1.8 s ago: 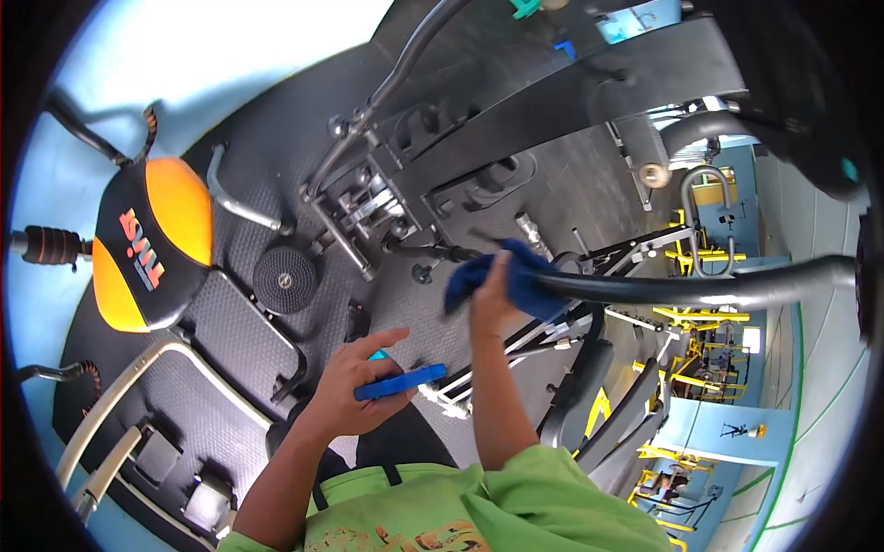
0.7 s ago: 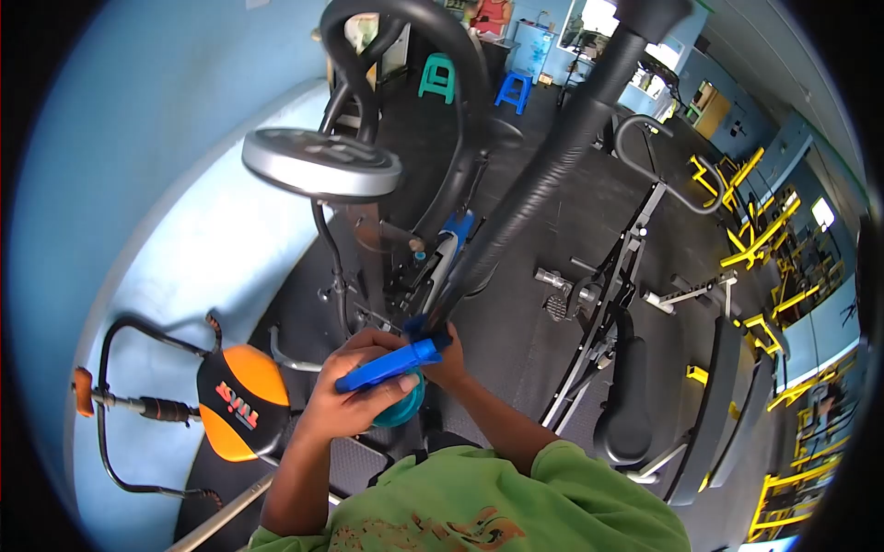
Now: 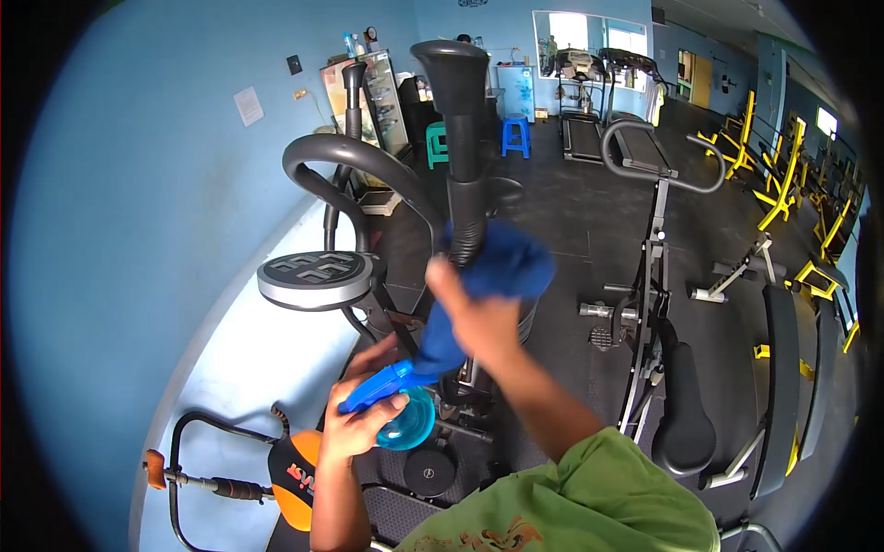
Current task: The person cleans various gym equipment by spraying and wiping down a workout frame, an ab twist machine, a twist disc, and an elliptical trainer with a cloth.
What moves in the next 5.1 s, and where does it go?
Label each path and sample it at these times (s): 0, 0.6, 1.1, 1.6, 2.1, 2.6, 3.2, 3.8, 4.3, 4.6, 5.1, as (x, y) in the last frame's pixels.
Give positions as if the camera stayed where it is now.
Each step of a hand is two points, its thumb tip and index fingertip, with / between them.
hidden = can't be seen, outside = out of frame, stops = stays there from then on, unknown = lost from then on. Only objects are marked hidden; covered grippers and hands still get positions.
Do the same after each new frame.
blue cleaning cloth: (495, 276) (481, 263) (495, 158) (370, 101) (564, 89) (451, 201) (439, 387) (495, 452) (530, 476) (555, 458) (513, 463)
blue spray bottle: (395, 404) (390, 409) (410, 378) (421, 379) (421, 389) (421, 390) (397, 444) (398, 517) (437, 516) (469, 496) (474, 517)
left hand: (404, 405)/(403, 380) (402, 417)/(402, 395) (430, 381)/(431, 365) (441, 386)/(436, 377) (438, 394)/(432, 387) (438, 399)/(431, 373) (414, 452)/(410, 433) (413, 521)/(404, 517) (449, 510)/(442, 510) (479, 487)/(471, 491) (481, 510)/(476, 511)
right hand: (432, 269)/(451, 244) (414, 261)/(440, 242) (412, 175)/(436, 146) (370, 106)/(366, 56) (607, 81)/(562, 51) (530, 153)/(458, 135) (454, 382)/(435, 388) (487, 455)/(492, 447) (527, 477)/(525, 470) (554, 461)/(549, 452) (515, 465)/(502, 461)

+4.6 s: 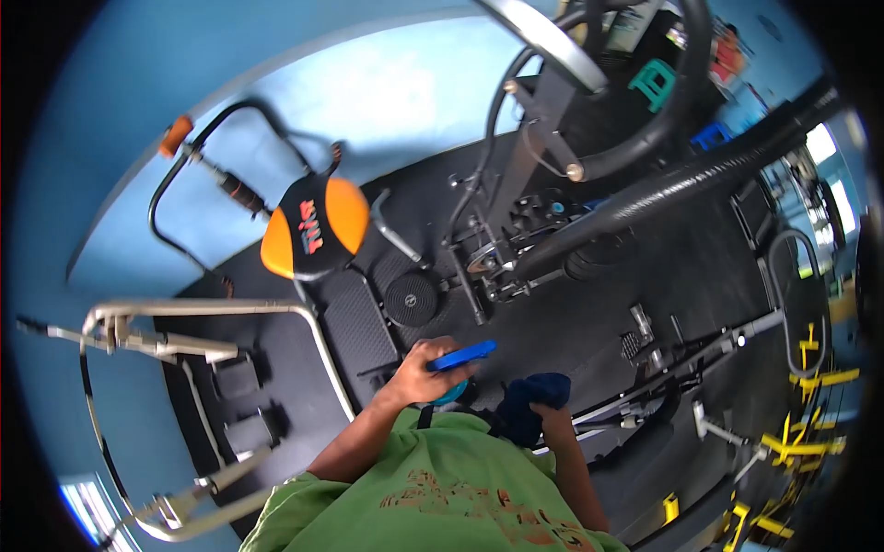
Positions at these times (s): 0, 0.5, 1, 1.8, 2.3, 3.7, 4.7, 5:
blue cleaning cloth: (532, 402) (505, 372) (525, 340) (494, 270) (488, 263) (478, 206) (476, 204) (446, 234)
blue spray bottle: (454, 370) (436, 392) (465, 339) (388, 247) (388, 254) (347, 255) (350, 257) (343, 250)
left hand: (472, 370)/(461, 367) (449, 391)/(444, 388) (487, 340)/(475, 333) (385, 254)/(386, 246) (389, 258)/(387, 254) (349, 258)/(346, 256) (351, 261)/(347, 259) (345, 254)/(341, 252)
right hand: (530, 403)/(532, 390) (505, 375)/(499, 361) (527, 343)/(526, 327) (504, 262)/(519, 266) (483, 261)/(508, 261) (468, 219)/(478, 206) (469, 216)/(477, 203) (454, 223)/(471, 215)

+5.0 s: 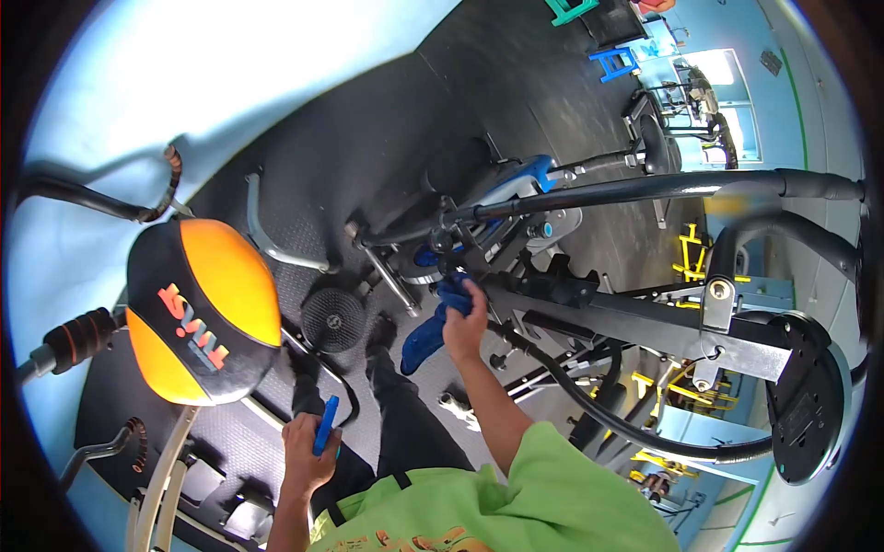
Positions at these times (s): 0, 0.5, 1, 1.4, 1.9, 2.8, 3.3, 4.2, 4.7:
blue cleaning cloth: (438, 320) (457, 242) (633, 175) (761, 163) (792, 168) (572, 243) (539, 457) (640, 407) (696, 352)
blue spray bottle: (325, 426) (329, 443) (404, 421) (341, 417) (331, 490) (293, 515) (425, 470) (628, 460) (645, 391)
left hand: (337, 435)/(326, 432) (341, 450)/(326, 446) (420, 427)/(402, 417) (348, 419)/(337, 391) (334, 480)/(323, 471) (293, 507)/(280, 494) (442, 465)/(430, 451) (626, 465)/(626, 460) (647, 389)/(647, 385)
right hand: (448, 303)/(464, 280) (484, 209)/(499, 203) (638, 147)/(647, 163) (772, 147)/(757, 167) (798, 157)/(793, 185) (592, 208)/(580, 205) (550, 456)/(560, 429) (638, 421)/(639, 401) (687, 372)/(700, 343)

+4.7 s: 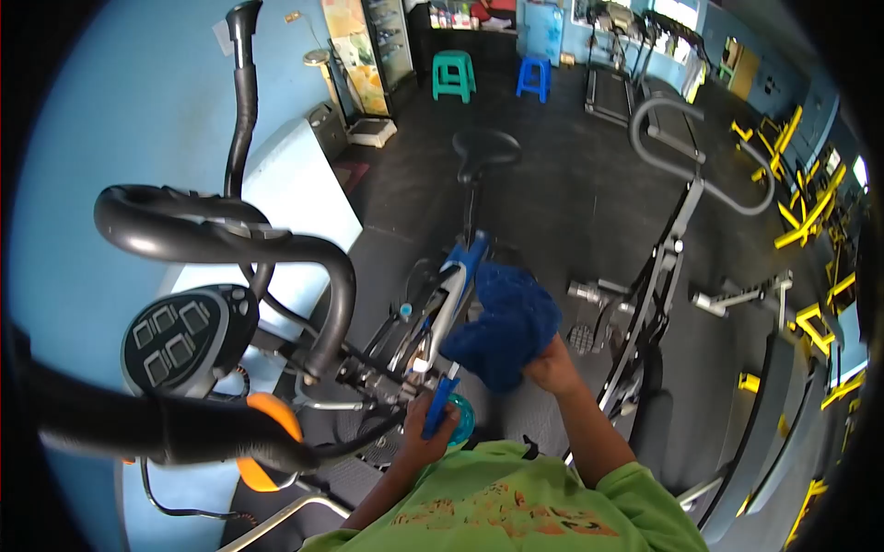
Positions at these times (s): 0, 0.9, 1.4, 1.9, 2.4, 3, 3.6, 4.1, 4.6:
blue cleaning cloth: (506, 327) (218, 245) (227, 180) (247, 119) (248, 52) (253, 1) (240, 22) (327, 39) (243, 274)
blue spray bottle: (449, 413) (399, 326) (392, 326) (391, 323) (369, 205) (353, 184) (349, 181) (356, 179) (368, 212)
left hand: (454, 409)/(447, 405) (407, 327)/(399, 327) (392, 321)/(387, 327) (397, 320)/(388, 322) (390, 204)/(374, 199) (377, 180)/(358, 179) (371, 172)/(353, 171) (381, 175)/(362, 173) (378, 206)/(360, 203)
right hand: (513, 362)/(511, 310) (246, 231)/(224, 242) (216, 201)/(214, 184) (217, 130)/(223, 118) (216, 60)/(227, 58) (209, 62)/(209, 51) outside/(228, 7) (336, 37)/(335, 19) (273, 302)/(241, 289)

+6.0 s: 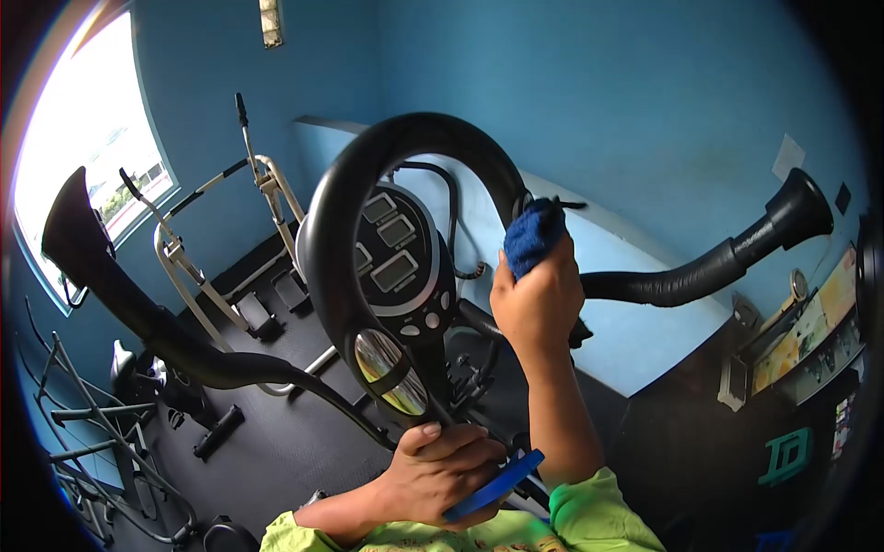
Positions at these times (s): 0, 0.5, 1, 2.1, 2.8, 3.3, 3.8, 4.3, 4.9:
blue cleaning cloth: (535, 237) (462, 135) (368, 176) (355, 387) (384, 391) (406, 421) (342, 404) (365, 378) (345, 427)
blue spray bottle: (497, 490) (500, 487) (488, 498) (400, 548) (337, 507) (346, 498) (299, 482) (284, 490) (303, 484)
left hand: (498, 498)/(496, 469) (506, 492)/(502, 475) (506, 508)/(505, 486) outside/(427, 533) (351, 516)/(362, 499) (352, 505)/(372, 481) (304, 486)/(312, 470) (288, 494)/(299, 473) (308, 486)/(320, 473)
right hand: (507, 258)/(545, 227) (462, 163)/(466, 94) (387, 187)/(338, 138) (431, 482)/(355, 442) (353, 393)/(395, 348) (435, 421)/(479, 423) (348, 398)/(353, 403) (363, 392)/(377, 367) (348, 429)/(343, 404)

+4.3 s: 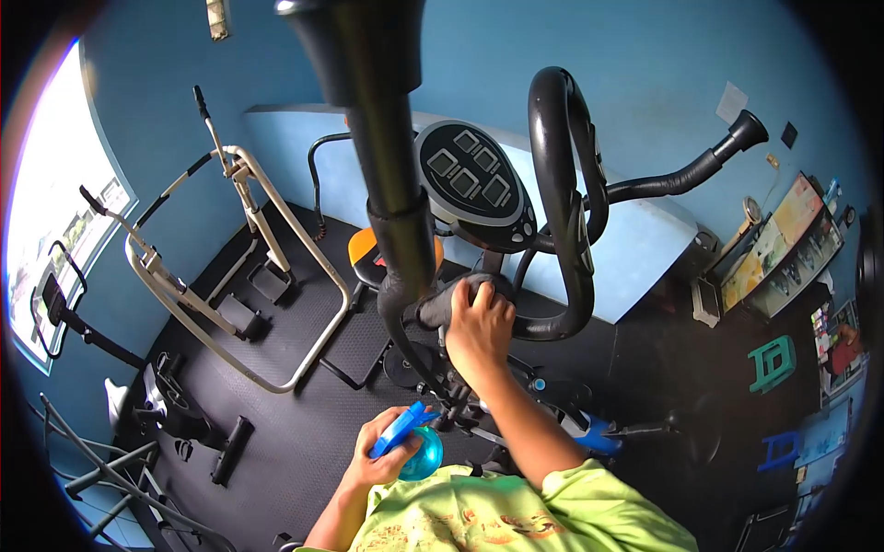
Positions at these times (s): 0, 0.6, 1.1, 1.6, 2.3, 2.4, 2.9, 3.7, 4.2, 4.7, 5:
blue cleaning cloth: (459, 299) (485, 331) (457, 285) (541, 399) (509, 273) (508, 262) (504, 291) (493, 339) (485, 353) (485, 355) (490, 332)
blue spray bottle: (412, 443) (425, 429) (419, 433) (429, 426) (445, 432) (443, 433) (443, 425) (465, 413) (460, 416) (480, 410) (475, 420)
left hand: (419, 444)/(423, 416) (434, 428)/(439, 410) (427, 431)/(429, 406) (434, 423)/(435, 407) (442, 425)/(439, 422) (438, 423)/(435, 420) (434, 412)/(431, 409) (463, 403)/(460, 404) (459, 410)/(456, 407) (479, 406)/(478, 402) (474, 419)/(475, 416)
right hand: (460, 313)/(468, 286) (482, 337)/(484, 306) (465, 294)/(465, 258) (549, 384)/(546, 372) (488, 274)/(519, 233) (486, 258)/(525, 218) (474, 299)/(514, 263) (474, 352)/(497, 325) (472, 348)/(476, 343) (476, 356)/(479, 350) (484, 337)/(487, 333)

